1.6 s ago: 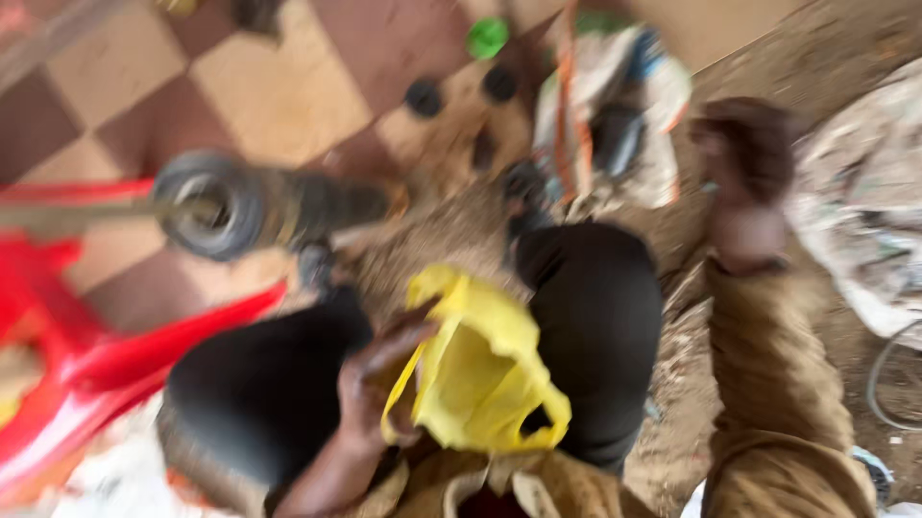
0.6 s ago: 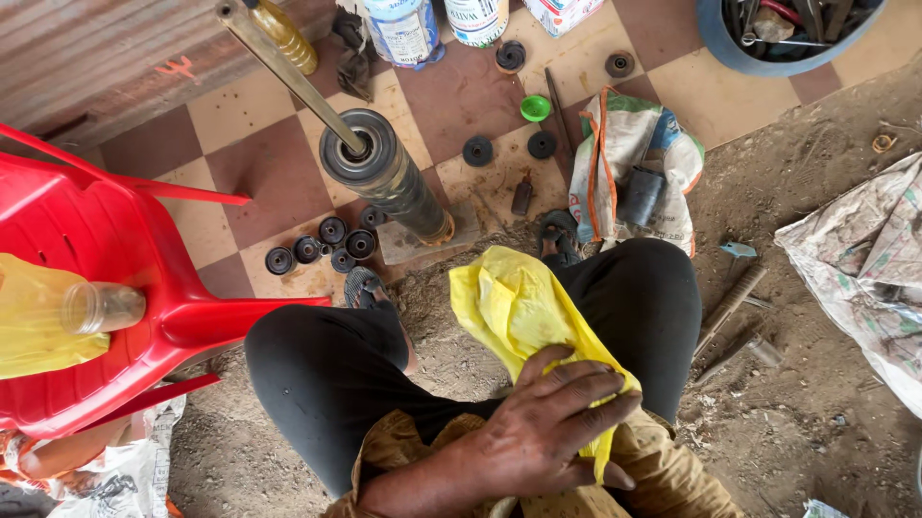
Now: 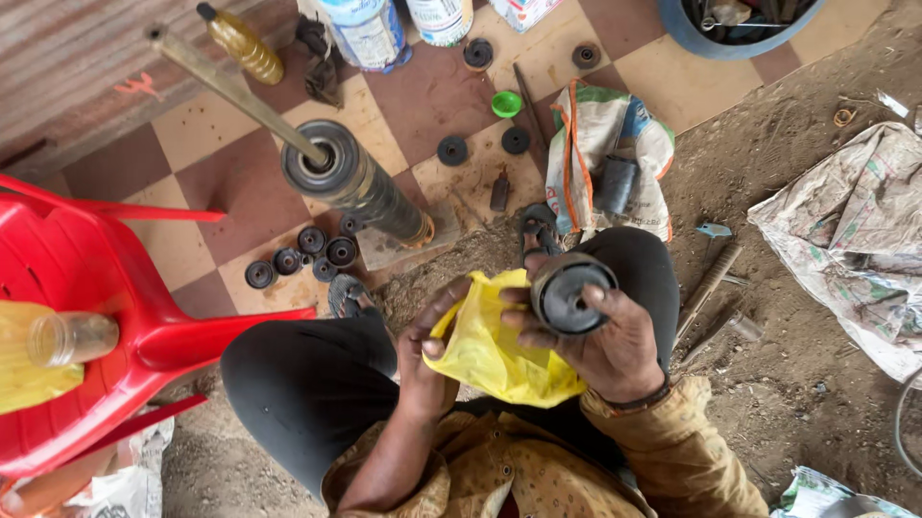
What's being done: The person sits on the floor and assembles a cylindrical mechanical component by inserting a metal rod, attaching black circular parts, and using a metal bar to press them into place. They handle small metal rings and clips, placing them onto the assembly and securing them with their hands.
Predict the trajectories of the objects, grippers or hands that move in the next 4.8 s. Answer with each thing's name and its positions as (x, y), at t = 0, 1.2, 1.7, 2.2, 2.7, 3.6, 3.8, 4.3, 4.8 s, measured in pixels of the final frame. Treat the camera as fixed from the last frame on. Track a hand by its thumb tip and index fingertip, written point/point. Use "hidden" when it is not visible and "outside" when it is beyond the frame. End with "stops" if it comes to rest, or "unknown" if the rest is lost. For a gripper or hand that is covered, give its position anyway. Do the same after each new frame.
yellow plastic bag: (497, 345) (508, 140) (505, 121) stops
black round bowl-shaped housing: (573, 295) (707, 139) (617, 140) (519, 197) (541, 179) (529, 191) (502, 212) (518, 204) (530, 188)
dark impeller disc with hub: hidden hidden hidden (513, 203) (449, 228) (458, 236) (460, 253) (440, 242) (447, 274)
left hand: (432, 347)/(462, 288) (546, 144)/(533, 145) (543, 124)/(547, 99) (500, 231)/(492, 201) (406, 238)/(446, 200) (423, 253)/(438, 184) (494, 302)/(399, 203) (424, 265)/(432, 225) (437, 285)/(440, 254)
right hand: (592, 288)/(536, 263) (739, 131)/(690, 121) (696, 119)/(608, 111) (572, 163)/(499, 157) (609, 152)/(526, 132) (580, 190)/(535, 136) (500, 250)/(532, 152) (564, 178)/(504, 169) (577, 143)/(502, 159)

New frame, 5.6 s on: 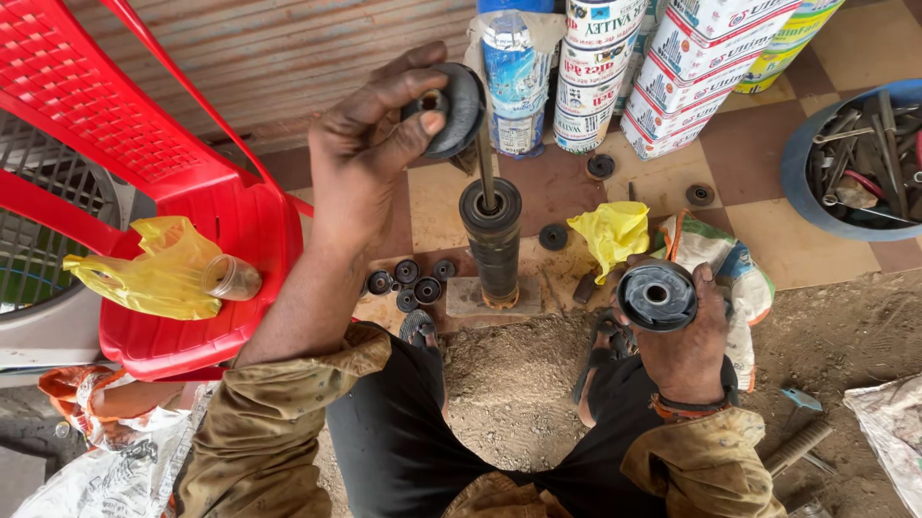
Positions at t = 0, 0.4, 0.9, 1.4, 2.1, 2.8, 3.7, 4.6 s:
black round bowl-shaped housing: (657, 295) (662, 296) (662, 295) (661, 295) (663, 295) (658, 290) (636, 288) hidden
dark impeller disc with hub: (441, 111) (475, 105) (477, 104) (480, 105) (480, 111) (480, 188) (464, 191) (460, 209)
small brown metal sleeve: (586, 286) (586, 286) (586, 286) (586, 286) (586, 286) (586, 286) (586, 286) (585, 265)
left hand: (435, 123)/(433, 80) (471, 114)/(480, 78) (470, 105)/(492, 67) (480, 107)/(484, 77) (482, 117)/(491, 88) (479, 151)/(472, 118) (464, 200)/(447, 182) (459, 221)/(446, 200)
right hand: (711, 270)/(636, 265) (715, 271)/(642, 264) (715, 272)/(643, 264) (716, 271)/(637, 265) (719, 271)/(640, 263) (715, 265)/(637, 257) (615, 305)/(610, 269) (563, 264)/(562, 246)

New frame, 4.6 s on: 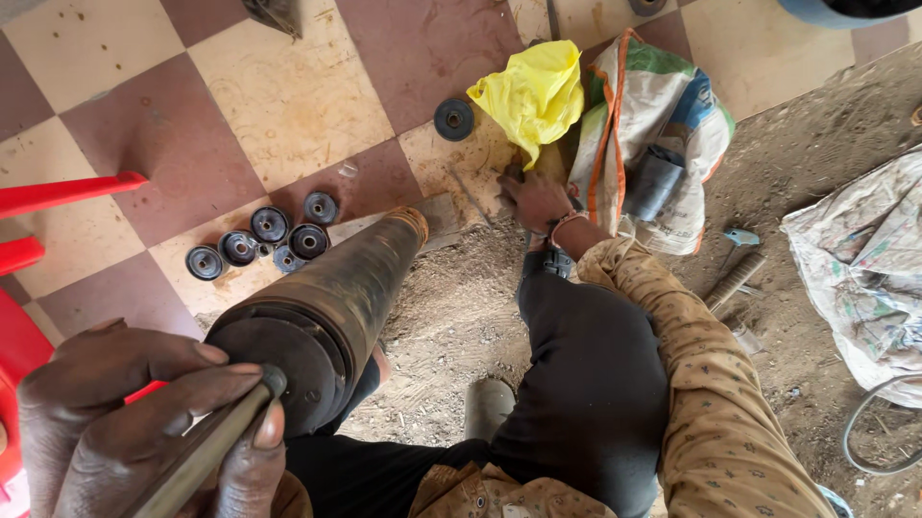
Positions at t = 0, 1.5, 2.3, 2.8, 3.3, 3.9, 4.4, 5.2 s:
black round bowl-shaped housing: hidden hidden (558, 246) (558, 246) (558, 246) (558, 246) (569, 254) (622, 288)
dark impeller disc with hub: (277, 374) (265, 383) (260, 404) (255, 413) (250, 420) (262, 411) (272, 400) (256, 417)
thin flat metal blade: (470, 196) (470, 196) (453, 221) (430, 255) (398, 313) hidden hidden hidden
small brown metal sleeve: (513, 173) hidden (528, 161) stops
left hand: (285, 396)/(233, 378) (284, 420)/(209, 362) (268, 398)/(202, 368) (275, 378)/(219, 346) (279, 381)/(225, 358) (279, 370)/(233, 360) (286, 405)/(244, 395) (331, 402)/(226, 352)
right hand: (485, 191)/(478, 160) (509, 209)/(507, 205) (452, 234)/(454, 229) (415, 414)/(406, 403) (366, 447)/(357, 428) (456, 243)/(460, 246) (526, 227)/(562, 191) (739, 301)/(607, 214)

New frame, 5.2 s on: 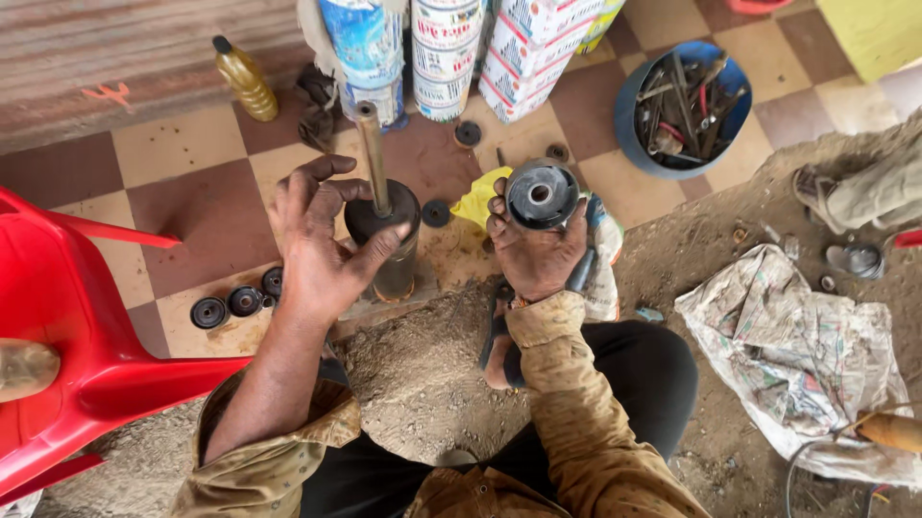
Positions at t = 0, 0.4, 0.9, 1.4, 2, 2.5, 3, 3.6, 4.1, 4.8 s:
black round bowl-shaped housing: (542, 194) (517, 189) (339, 125) (371, 194) (345, 212) (349, 200) (351, 195) (359, 189) (382, 186) (398, 197)
metal pump cylinder with shaft: (395, 266) (393, 266) (393, 250) (393, 260) (393, 254) (380, 257) (387, 249) (387, 242) (386, 251) (394, 243)
left hand: (405, 235)/(366, 193) (406, 252)/(326, 150) (400, 247)/(309, 140) (406, 246)/(307, 145) (407, 251)/(310, 147) (387, 236)/(306, 141) (401, 246)/(304, 157) (384, 234)/(320, 166) (367, 255)/(334, 187) (384, 200)/(343, 182)
right hand: (591, 200)/(532, 165) (565, 227)/(531, 144) (370, 189)/(359, 8) (383, 234)/(413, 103) (370, 237)/(350, 133) (368, 241)/(330, 167) (372, 230)/(330, 178) (334, 220)/(287, 136) (384, 231)/(436, 124) (391, 250)/(442, 146)

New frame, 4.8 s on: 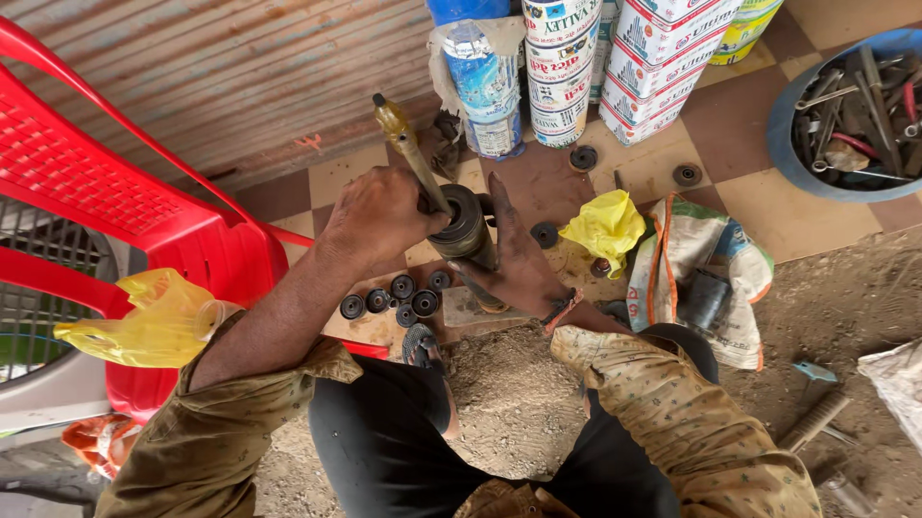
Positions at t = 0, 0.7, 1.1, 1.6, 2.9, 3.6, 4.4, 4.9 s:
left hand: (445, 223)/(417, 209) (443, 219)/(411, 207) (444, 221)/(430, 207) (444, 222)/(428, 210) (450, 219)/(441, 203) (450, 223)/(443, 203) (446, 233)/(430, 217) (446, 231)/(430, 213)
right hand: (457, 266)/(499, 176) (458, 265)/(503, 174) (456, 265)/(504, 174) (455, 267)/(506, 176) (450, 274)/(489, 181) (440, 265)/(471, 189) (451, 270)/(484, 187) (452, 270)/(489, 183)

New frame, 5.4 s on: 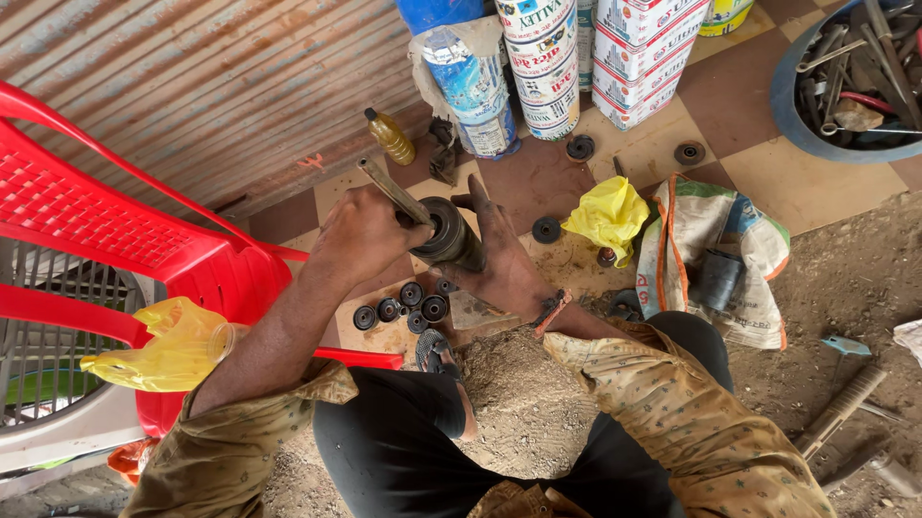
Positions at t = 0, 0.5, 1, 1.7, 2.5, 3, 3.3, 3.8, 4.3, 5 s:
short dark metal cylinder: (719, 279) (719, 279) (719, 279) (719, 279) (715, 264) (709, 251) (690, 243) (711, 234) stops
left hand: (427, 236)/(411, 218) (402, 250)/(354, 247) outside (328, 304)/(320, 306) unknown
right hand: (440, 273)/(478, 176) (455, 260)/(489, 179) (479, 224)/(491, 183) (815, 288)/(811, 284) (682, 264)/(724, 259) (681, 245)/(741, 230) (657, 236)/(699, 213) (683, 232)/(724, 205) (701, 216)/(714, 211) (696, 229)/(708, 211)

